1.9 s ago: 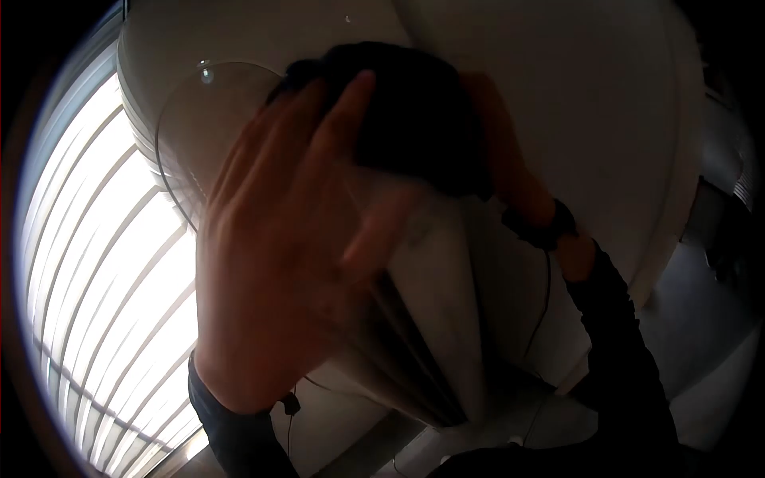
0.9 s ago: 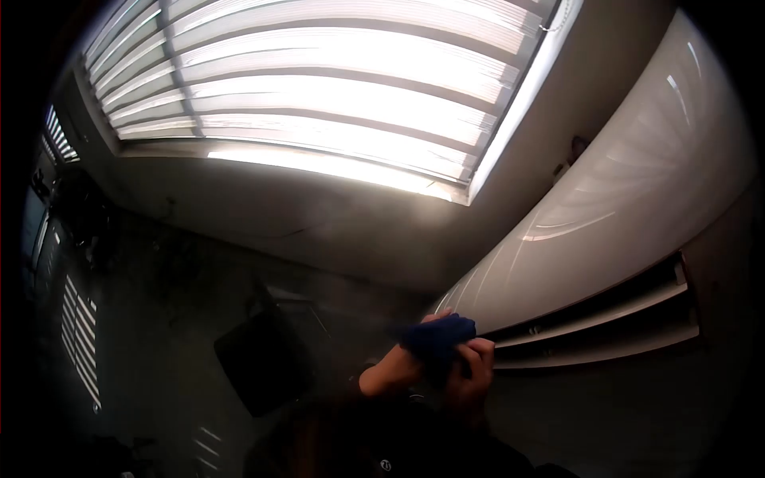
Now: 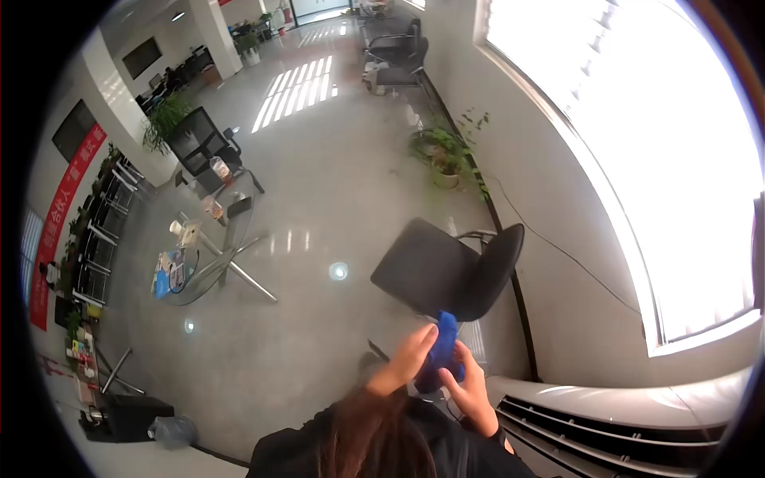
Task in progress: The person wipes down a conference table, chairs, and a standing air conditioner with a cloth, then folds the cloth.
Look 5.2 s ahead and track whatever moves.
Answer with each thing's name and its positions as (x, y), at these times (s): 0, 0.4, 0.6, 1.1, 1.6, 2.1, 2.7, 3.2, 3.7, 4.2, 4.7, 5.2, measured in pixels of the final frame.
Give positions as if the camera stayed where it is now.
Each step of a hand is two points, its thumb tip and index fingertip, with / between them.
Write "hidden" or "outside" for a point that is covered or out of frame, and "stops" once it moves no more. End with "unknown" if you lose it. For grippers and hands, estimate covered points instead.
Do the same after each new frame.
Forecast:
blue cloth: (440, 353) (299, 261) (263, 225) (283, 174) (305, 91) (310, 60) (342, 46) (353, 45) (386, 29) (389, 61) (396, 52) (398, 71)
left hand: (433, 325)/(440, 335) (295, 266)/(306, 270) (262, 234)/(266, 237) (279, 167)/(273, 165) (284, 94)/(289, 98) (296, 54)/(298, 57) (330, 42)/(331, 43) (335, 41)/(335, 42) (370, 28)/(370, 28) (382, 56)/(381, 57) (391, 44)/(391, 47) (387, 69)/(386, 73)
right hand: (441, 368)/(455, 340) (295, 278)/(308, 257) (261, 233)/(267, 222) (291, 156)/(293, 169) (316, 83)/(321, 72) (334, 59)/(332, 59) (363, 48)/(361, 47) (378, 44)/(380, 45) (405, 32)/(408, 32) (392, 66)/(394, 67) (399, 61)/(401, 62) (392, 71)/(395, 73)

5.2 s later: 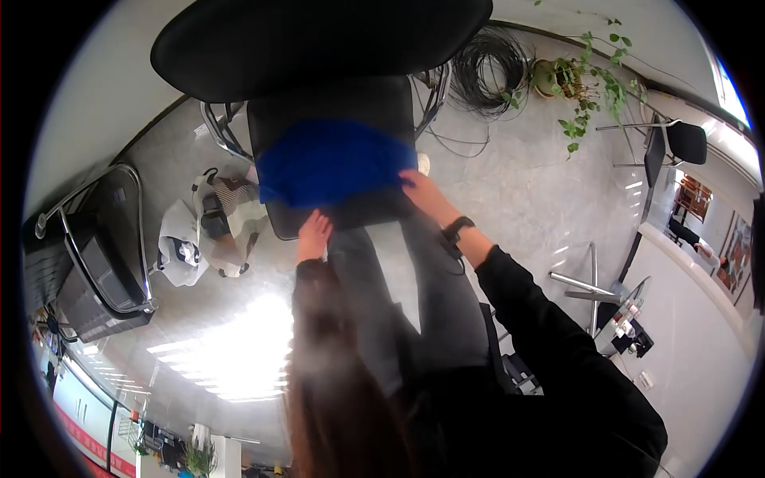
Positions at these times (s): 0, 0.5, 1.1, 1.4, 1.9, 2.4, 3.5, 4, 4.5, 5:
blue cloth: (333, 161) (327, 156) (371, 198) (430, 175) (344, 45) (327, 30) (492, 52) (554, 116) (235, 58) (258, 19)
left hand: (311, 211)/(315, 206) (342, 188)/(346, 178) (336, 237)/(343, 236) (326, 189)/(323, 189) (253, 89)/(276, 79) (208, 84)/(229, 70) (512, 63)/(507, 62) (521, 112)/(520, 98) (160, 131)/(156, 111) (196, 70)/(145, 65)
right hand: (403, 183)/(401, 169) (363, 140)/(366, 116) (441, 180)/(431, 176) (544, 160)/(533, 150) outside outside (505, 90)/(502, 85) (549, 135)/(576, 107) (239, 15)/outside (214, 32)/(176, 9)

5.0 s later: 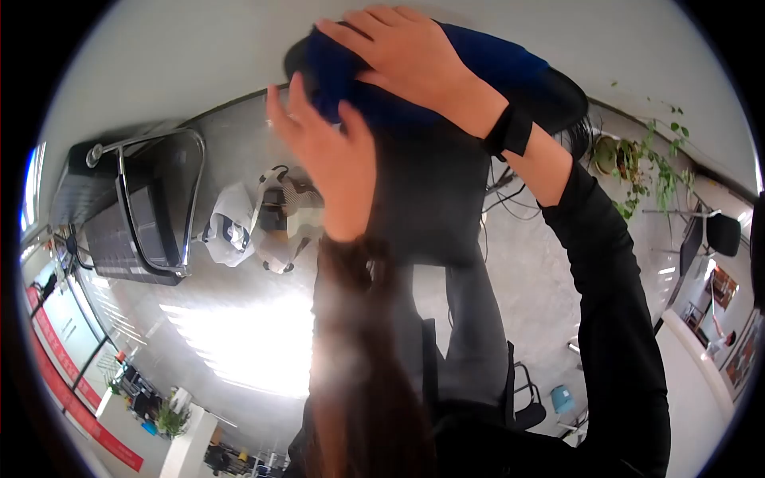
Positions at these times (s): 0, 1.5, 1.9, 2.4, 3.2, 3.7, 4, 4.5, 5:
blue cloth: (412, 78) (398, 134) (427, 192) (424, 267) (347, 444) outside outside (227, 467) (169, 420)
left hand: (346, 101)/(296, 73) (377, 152)/(376, 138) (401, 225)/(401, 214) (391, 293)/(386, 271) outside outside outside (232, 475)/(231, 472) (175, 426)/(173, 420)
right hand: (362, 66)/(334, 27) (401, 138)/(380, 126) (413, 214)/(405, 191) (410, 284)/(397, 275) (380, 411)/(364, 400) (294, 471)/(297, 460) (263, 472)/(270, 464) (207, 461)/(218, 457) (155, 414)/(158, 412)

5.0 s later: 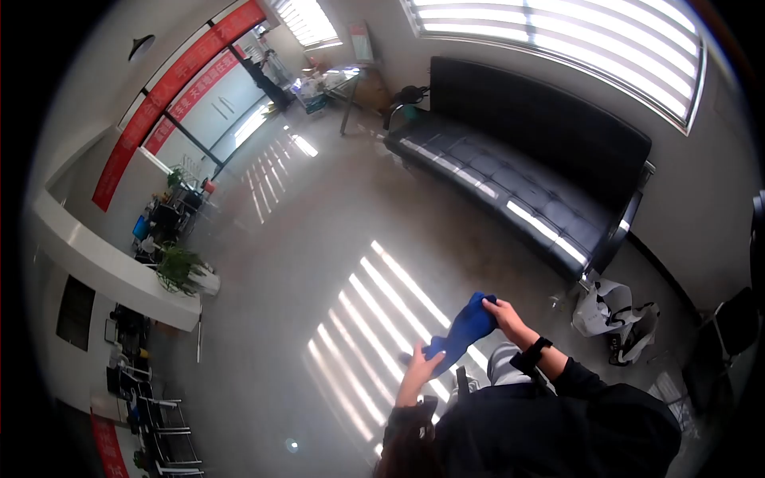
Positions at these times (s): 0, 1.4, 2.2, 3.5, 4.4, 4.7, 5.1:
blue cloth: (464, 331) (391, 133) (410, 95) (412, 61) (407, 71) (394, 84) (387, 90)
left hand: (439, 348)/(424, 336) (393, 141)/(396, 146) (403, 101)/(405, 106) (409, 76)/(423, 70) (406, 70)/(406, 72) (392, 87)/(393, 88) (386, 91)/(390, 93)
right hand: (483, 296)/(478, 304) (387, 127)/(389, 118) (411, 88)/(414, 83) (407, 48)/(411, 44) (405, 94)/(409, 104) (407, 88)/(410, 96) (409, 100)/(412, 109)

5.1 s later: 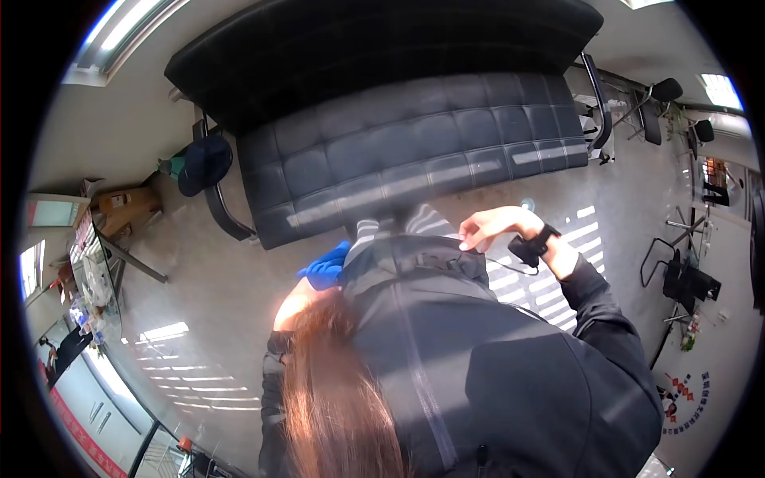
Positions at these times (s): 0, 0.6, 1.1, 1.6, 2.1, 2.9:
blue cloth: (326, 266) (309, 235) (285, 248) (324, 186) (301, 203) (321, 211)
left hand: (343, 276)/(347, 264) (323, 260)/(318, 258) (270, 229)/(288, 232) (325, 200)/(328, 177) (269, 227)/(281, 205) (253, 262)/(250, 256)
right hand: (461, 245)/(465, 245) (461, 214)/(459, 206) (454, 192)/(450, 187) (338, 198)/(336, 175) (354, 173)/(361, 166) (378, 168)/(379, 170)

